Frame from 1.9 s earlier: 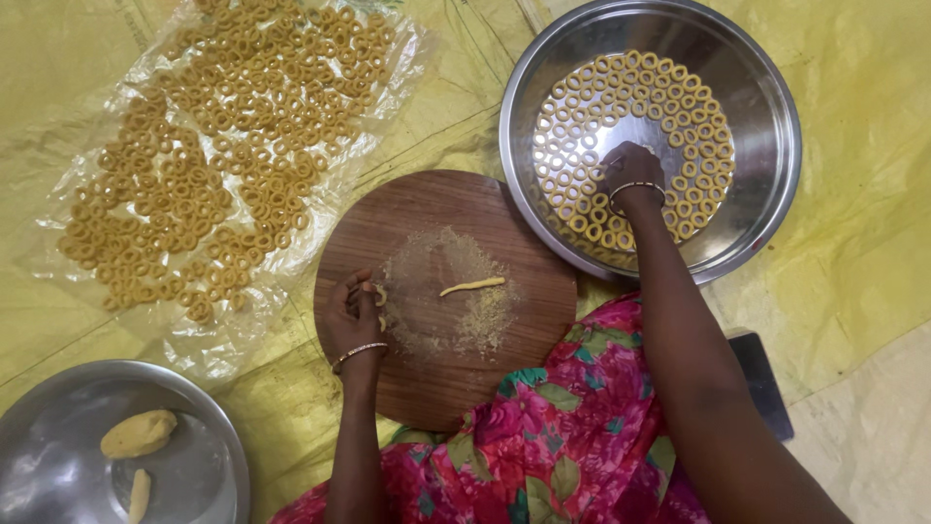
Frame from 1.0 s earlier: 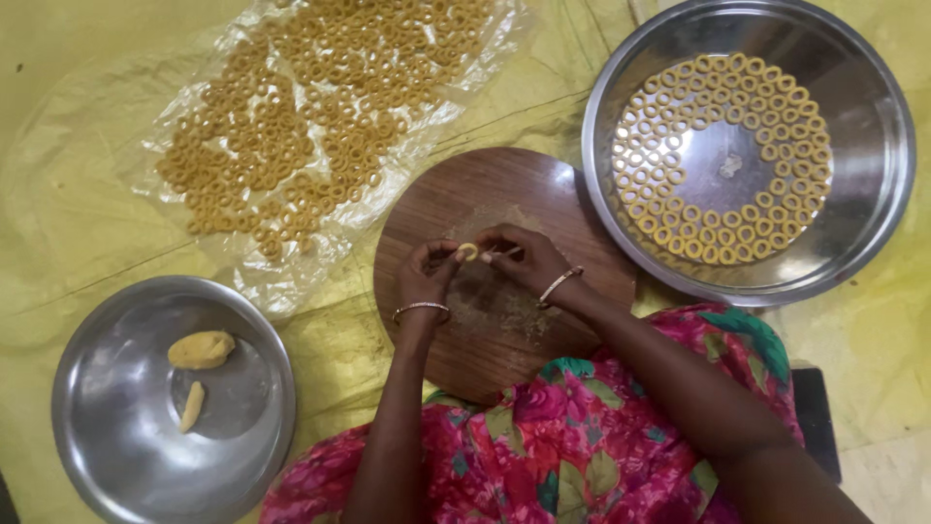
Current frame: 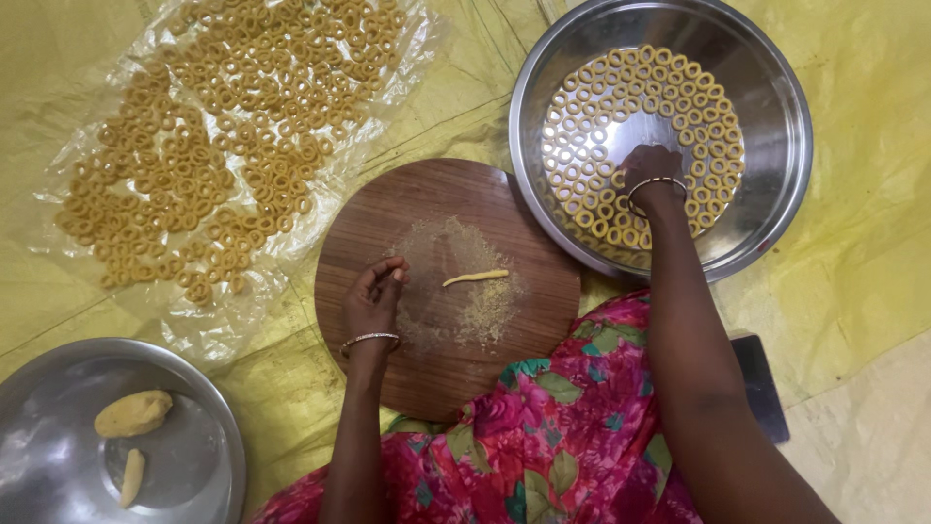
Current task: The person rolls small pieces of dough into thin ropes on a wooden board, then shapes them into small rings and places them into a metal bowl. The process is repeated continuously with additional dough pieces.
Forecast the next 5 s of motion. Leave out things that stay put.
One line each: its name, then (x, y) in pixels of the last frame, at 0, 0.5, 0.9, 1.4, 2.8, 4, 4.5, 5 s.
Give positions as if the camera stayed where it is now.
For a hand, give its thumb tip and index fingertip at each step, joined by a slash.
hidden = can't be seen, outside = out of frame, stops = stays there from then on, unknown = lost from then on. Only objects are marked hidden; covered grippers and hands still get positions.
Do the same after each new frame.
thin dough rope: (476, 277) (476, 277) (476, 277) (476, 277) (476, 277) (451, 281) (404, 302) (381, 270)
left hand: (400, 273)/(399, 260) (397, 272)/(397, 260) (399, 272)/(399, 260) (383, 273)/(382, 264) (413, 277)/(413, 268) (378, 265)/(379, 256) (341, 264)/(346, 253) (341, 265)/(347, 255)
right hand: (626, 169)/(623, 173) (624, 170)/(633, 166) (617, 178)/(621, 177) (629, 167)/(632, 168) (641, 181)/(645, 178) (472, 279)/(466, 265) (432, 309)/(418, 282) (390, 281)/(384, 229)

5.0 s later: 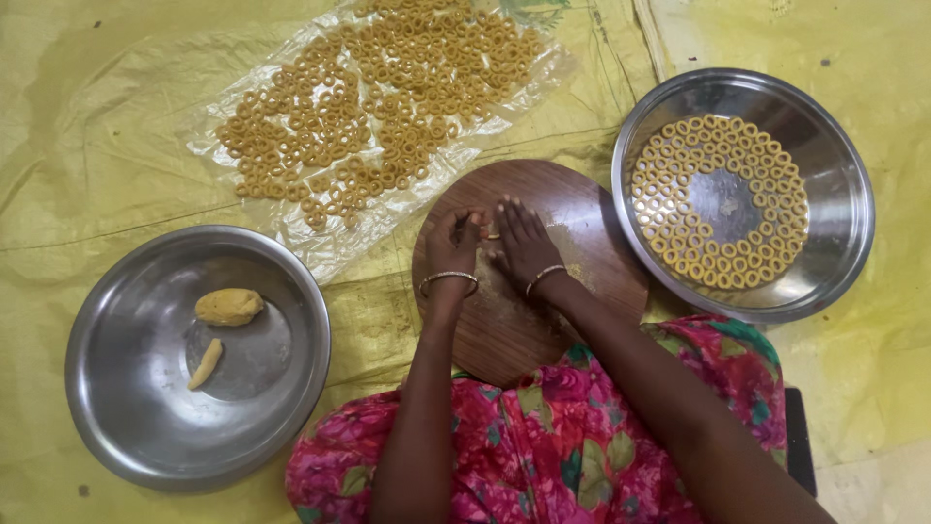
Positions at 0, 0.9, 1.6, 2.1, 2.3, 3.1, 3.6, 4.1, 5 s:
thin dough rope: (496, 236) (508, 238) (519, 243) (522, 240) (528, 254) (538, 234) (543, 232) (543, 247) (520, 229)
right hand: (493, 252)/(502, 206) (507, 263)/(519, 221) (521, 271)/(536, 228) (526, 269)/(544, 227) (536, 292)/(553, 247) (548, 263)/(570, 218) (558, 259)/(578, 217) (561, 276)/(576, 236) (519, 258)/(538, 216)

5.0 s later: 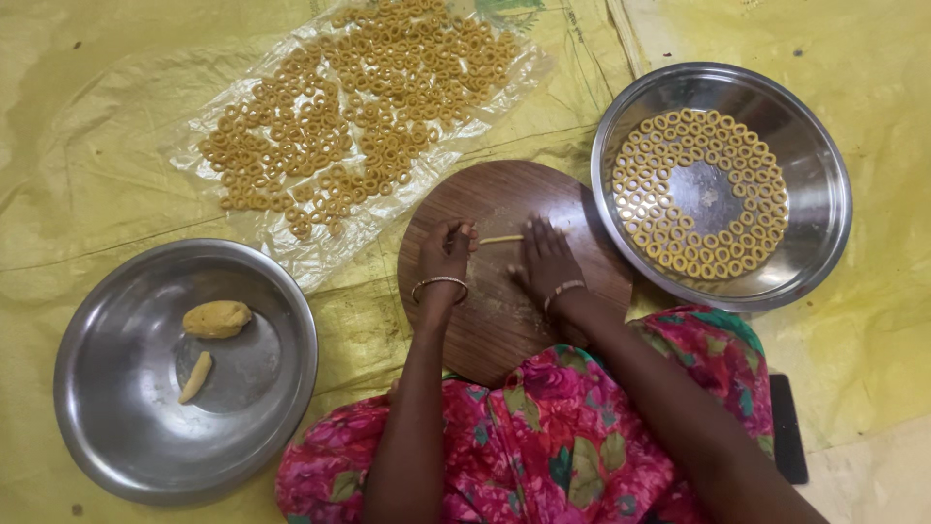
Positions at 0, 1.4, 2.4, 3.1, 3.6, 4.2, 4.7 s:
thin dough rope: (512, 239) (535, 256) (504, 236) (505, 236) (507, 237) (511, 235) (519, 239)
left hand: (467, 226)/(470, 222) (436, 226)/(433, 216) (494, 258)/(503, 268) (498, 248)/(499, 247) (501, 251)/(502, 249) (512, 255)/(510, 252) (512, 254)/(505, 248)
right hand: (513, 267)/(530, 225) (491, 281)/(484, 253) (518, 280)/(517, 267) (522, 257)/(521, 252) (521, 256)/(516, 250) (524, 255)/(514, 244) (526, 264)/(524, 251)

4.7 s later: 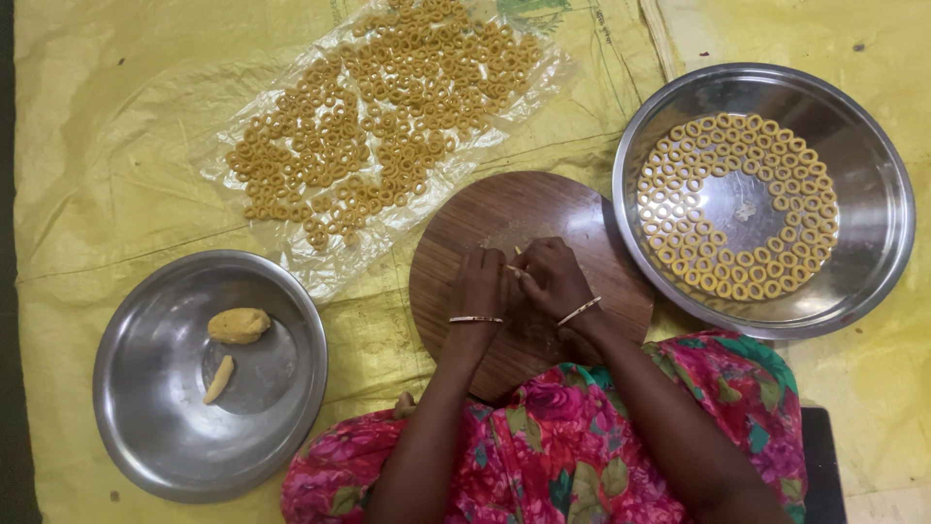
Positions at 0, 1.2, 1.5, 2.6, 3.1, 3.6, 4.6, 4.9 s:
thin dough rope: (516, 252) (515, 264) hidden hidden (522, 280) (497, 248) hidden hidden
small dough ring: hidden hidden (509, 265) (503, 261) (518, 247) (523, 210) stops
left hand: (508, 268)/(501, 261) (504, 261)/(506, 257) (502, 260)/(501, 249) (495, 261)/(494, 249) (491, 257)/(488, 249) (492, 260)/(501, 264) (501, 261)/(504, 260) (506, 265)/(506, 260)
right hand: (523, 278)/(522, 264) (519, 267)/(519, 259) (528, 259)/(521, 260) (520, 264)/(514, 258) (529, 257)/(527, 245) (516, 277)/(510, 266) (518, 269)/(516, 263) (525, 266)/(519, 255)

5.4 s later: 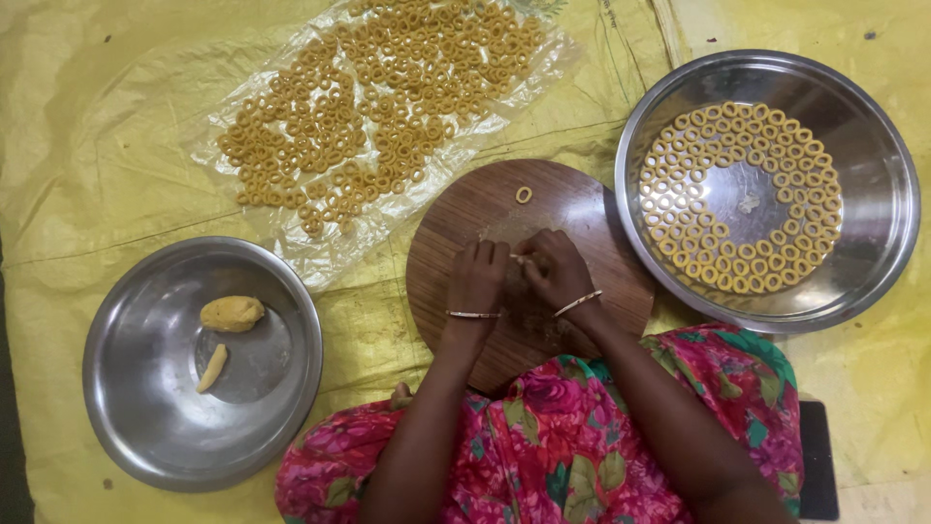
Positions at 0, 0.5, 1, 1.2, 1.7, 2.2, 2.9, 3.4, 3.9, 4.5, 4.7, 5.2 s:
small dough ring: (518, 258) (503, 252) (514, 260) (508, 260) (501, 250) (517, 255) (579, 225) hidden hidden hidden hidden hidden
left hand: (499, 263)/(500, 253) (495, 245)/(494, 240) (506, 253)/(509, 253) (497, 256)/(496, 250) (499, 254)/(492, 234) (508, 256)/(498, 237) (512, 264)/(507, 245) (512, 271)/(509, 259) (511, 267)/(510, 257) (510, 264)/(509, 255) stops
right hand: (527, 262)/(524, 250) (527, 249)/(522, 238) (524, 254)/(522, 241) (520, 251)/(517, 242) (681, 301)/(691, 274) (613, 231)/(615, 212) (596, 231)/(600, 226) (735, 217)/(732, 216) (730, 220)/(721, 221) (735, 217)/(725, 217) (734, 221)/(730, 218) (732, 201)/(726, 201)

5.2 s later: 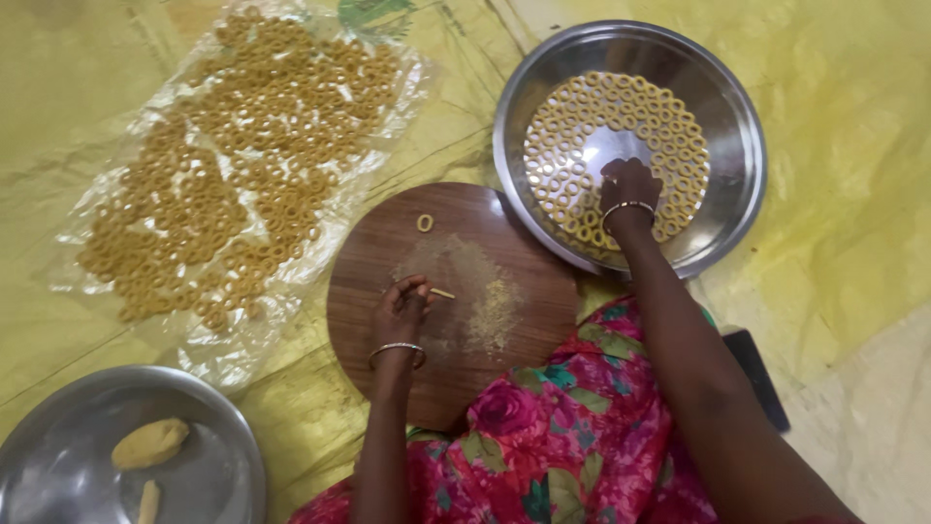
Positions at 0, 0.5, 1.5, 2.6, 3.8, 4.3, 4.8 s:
short thick dough piece: (148, 504) (148, 504) (148, 504) (148, 504) (95, 518) (102, 523) (423, 258)
left hand: (424, 289)/(421, 279) (416, 289)/(414, 278) (417, 293)/(417, 283) (320, 432)/(314, 346) outside outside outside/(101, 450)
right hand: (602, 173)/(598, 175) (420, 220)/(419, 214) (615, 194)/(621, 190) (510, 213)/(505, 210) (145, 509)/outside (118, 521)/(92, 522) (419, 253)/(416, 240)

